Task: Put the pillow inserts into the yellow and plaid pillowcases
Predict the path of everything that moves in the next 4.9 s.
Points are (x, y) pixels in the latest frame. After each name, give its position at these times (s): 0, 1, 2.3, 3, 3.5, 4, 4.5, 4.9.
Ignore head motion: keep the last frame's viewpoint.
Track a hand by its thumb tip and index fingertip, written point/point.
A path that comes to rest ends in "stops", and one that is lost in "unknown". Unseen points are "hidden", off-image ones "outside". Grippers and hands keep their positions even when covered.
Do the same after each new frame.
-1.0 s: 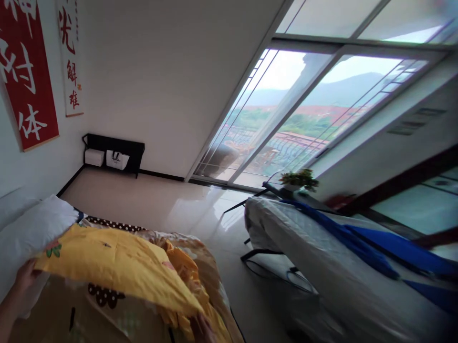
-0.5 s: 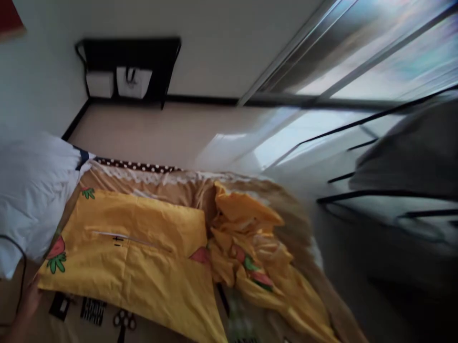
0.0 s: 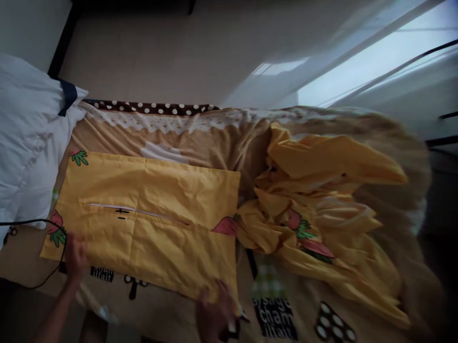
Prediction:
yellow pillowcase with carrot print: hidden (151, 218) (154, 202) (152, 201) stops

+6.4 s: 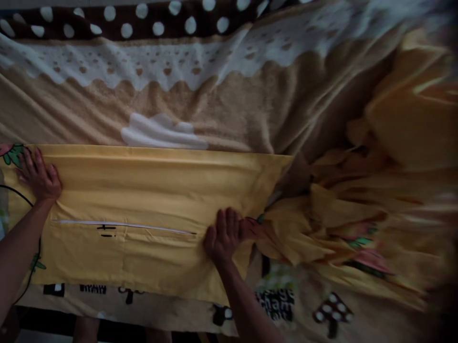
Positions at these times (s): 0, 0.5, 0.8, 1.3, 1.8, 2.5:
yellow pillowcase with carrot print: (140, 224) (139, 214) (137, 220) (133, 214) (129, 220) (134, 221)
left hand: (54, 166)/(35, 150) (105, 206)/(89, 184) (98, 221)/(90, 203) (48, 253)/(34, 243) (92, 258)/(88, 250) (123, 211)/(128, 208)
right hand: (212, 227)/(223, 210) (204, 226)/(211, 208) (145, 231)/(147, 214) (214, 282)/(225, 272) (125, 261)/(123, 248) (125, 239)/(123, 230)

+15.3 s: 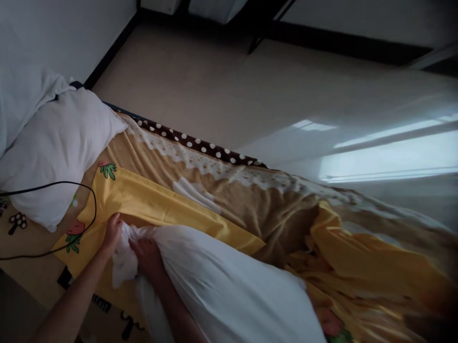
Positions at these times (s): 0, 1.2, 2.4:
yellow pillowcase with carrot print: (147, 210) (129, 205) (134, 198)
white pillow insert: (225, 286) hidden (203, 285)
left hand: (121, 219)/(126, 217) (99, 249)/(98, 239) (111, 215)/(116, 211)

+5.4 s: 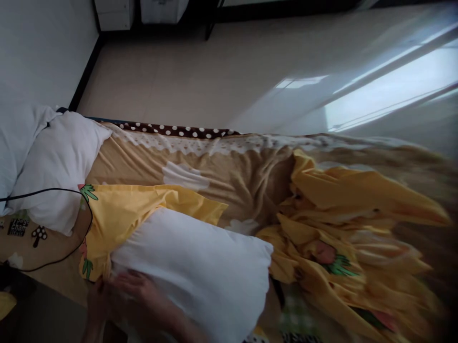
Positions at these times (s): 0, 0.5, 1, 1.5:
yellow pillowcase with carrot print: (132, 214) (149, 208) (147, 209) (140, 211)
white pillow insert: (193, 272) (179, 285) (184, 280) (187, 275)
left hand: (109, 281)/(110, 283) (143, 207)/(146, 206) (147, 232)/(153, 229) (146, 228)/(150, 231)
right hand: (128, 283)/(118, 271) (163, 242)/(166, 241) unknown

